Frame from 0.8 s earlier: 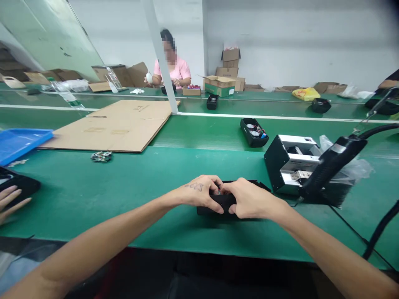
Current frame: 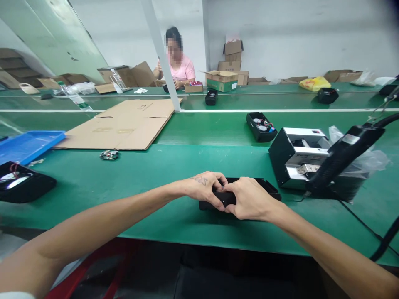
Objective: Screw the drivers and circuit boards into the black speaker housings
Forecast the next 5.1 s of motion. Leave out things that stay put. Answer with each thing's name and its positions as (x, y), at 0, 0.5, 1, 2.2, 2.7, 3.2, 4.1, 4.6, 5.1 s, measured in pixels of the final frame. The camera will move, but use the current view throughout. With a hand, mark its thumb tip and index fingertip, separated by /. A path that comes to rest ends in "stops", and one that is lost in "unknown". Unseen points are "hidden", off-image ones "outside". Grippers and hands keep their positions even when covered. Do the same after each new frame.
black speaker housing: (239, 194) (240, 196) (242, 207) (244, 194) stops
black electric screwdriver: (342, 158) (342, 158) (354, 165) outside (345, 151) (366, 165) (323, 179) (391, 134) (320, 166)
left hand: (226, 212)/(215, 203) (229, 216)/(216, 206) (224, 224)/(220, 222) (229, 211)/(226, 209) (231, 209)/(226, 207) (232, 212)/(228, 209) (231, 212)/(229, 209) (230, 211)/(227, 208) (234, 216)/(232, 209)
right hand: (227, 208)/(221, 196) (229, 211)/(220, 199) (317, 163)/(330, 163) (371, 126)/(390, 136) (311, 152)/(321, 150) (300, 168)/(311, 157) (266, 178)/(277, 175) (330, 136)/(351, 141) (260, 173)/(271, 159)

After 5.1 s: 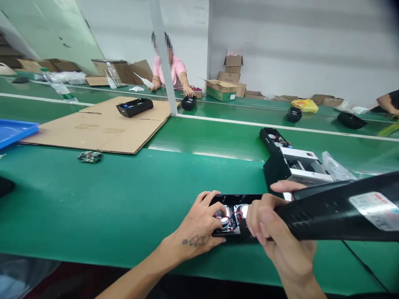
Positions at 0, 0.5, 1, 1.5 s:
black speaker housing: (237, 216) (227, 217) (225, 216) (223, 211)
black electric screwdriver: (334, 212) (285, 196) (274, 203) (264, 209)
left hand: (226, 240)/(225, 232) (227, 238)/(227, 227) (228, 238)/(229, 229) (231, 237)/(235, 222)
right hand: (264, 207)/(277, 191) (226, 203)/(237, 188) unknown

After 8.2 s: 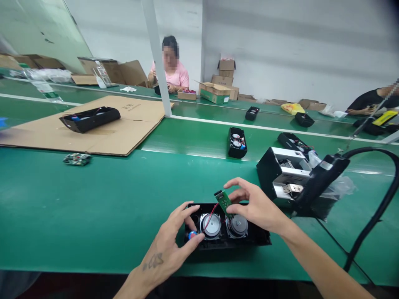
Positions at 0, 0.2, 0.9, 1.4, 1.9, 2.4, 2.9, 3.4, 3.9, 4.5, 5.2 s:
black speaker housing: (226, 226) (220, 223) (227, 225) (223, 211) (221, 210) (222, 210) (226, 209) (228, 212) (225, 224) (227, 205) (231, 208)
black electric screwdriver: (320, 181) (320, 181) (320, 181) (320, 181) (320, 181) (320, 181) (320, 181) (320, 181) (323, 181) (392, 185) (355, 181)
green circuit board with wires: (223, 202) (224, 230) hidden hidden hidden hidden hidden hidden (233, 217) stops
left hand: (196, 231)/(198, 206) (197, 226)/(202, 209) (206, 252)/(214, 239) (216, 229)/(203, 217) (216, 226)/(199, 211) (216, 226)/(205, 218) (218, 228)/(206, 219) (216, 232)/(207, 222) (210, 251)/(206, 243) (218, 222)/(214, 220) (220, 229)/(214, 222)
right hand: (226, 209)/(220, 197) (231, 228)/(220, 232) (229, 253)/(213, 249) (223, 225)/(218, 216) (220, 220)/(218, 212) (213, 227)/(213, 209) (212, 224)/(212, 211) (214, 231)/(210, 211) (313, 188)/(327, 185) (337, 177)/(350, 178) (292, 185)/(296, 175)

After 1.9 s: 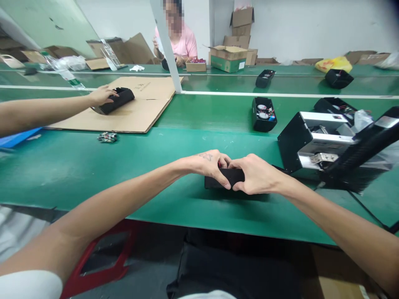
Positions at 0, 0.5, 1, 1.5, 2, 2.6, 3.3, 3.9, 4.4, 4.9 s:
black speaker housing: (238, 177) (238, 178) (242, 177) (245, 180) (241, 190) (244, 174) (248, 176) (243, 175) (240, 174) (246, 173)
black electric screwdriver: (364, 148) (364, 148) (364, 148) (364, 148) (370, 146) outside outside (335, 142) (287, 152) outside
left hand: (232, 190)/(215, 177) (233, 190)/(221, 184) (234, 192)/(223, 185) (233, 196)/(223, 187) (227, 212)/(223, 205) (234, 189)/(230, 187) (236, 194)/(230, 189) (237, 192)/(236, 187) (236, 190)/(241, 182) (236, 192)/(232, 186)
right hand: (237, 187)/(234, 179) (229, 192)/(229, 177) (228, 190)/(228, 179) (230, 195)/(226, 179) (355, 155)/(375, 151) outside (336, 137)/(343, 126) unknown

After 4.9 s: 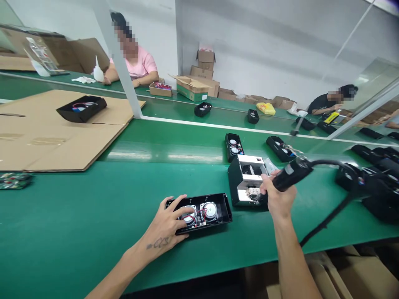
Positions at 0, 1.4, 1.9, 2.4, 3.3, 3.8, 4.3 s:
black speaker housing: (199, 213) (196, 215) (196, 216) (198, 216) (199, 215) (190, 142) (190, 142)
black electric screwdriver: (287, 178) (236, 192) (232, 200) (254, 209) (293, 225) (294, 224) (277, 238)
left hand: (190, 235)/(186, 230) (189, 235)/(186, 231) (188, 234)/(187, 231) (188, 237)/(187, 231) (188, 228)/(186, 228) (196, 237)/(203, 235) (244, 263)/(241, 255)
right hand: (261, 176)/(270, 177) (211, 201)/(218, 196) (208, 208)/(215, 200) unknown

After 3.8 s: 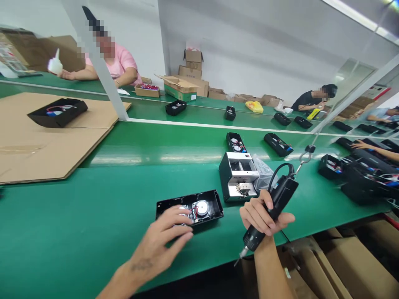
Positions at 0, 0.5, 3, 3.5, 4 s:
black speaker housing: hidden hidden hidden (13, 239) (96, 229)
black electric screwdriver: (272, 210) (264, 218) (253, 181) stops
left hand: (187, 234)/(194, 232) (234, 254)/(232, 247) (173, 208)/(176, 202) (49, 222)/(52, 206) (102, 224)/(94, 206)
right hand: (291, 220)/(269, 210) (243, 229)/(245, 226) unknown

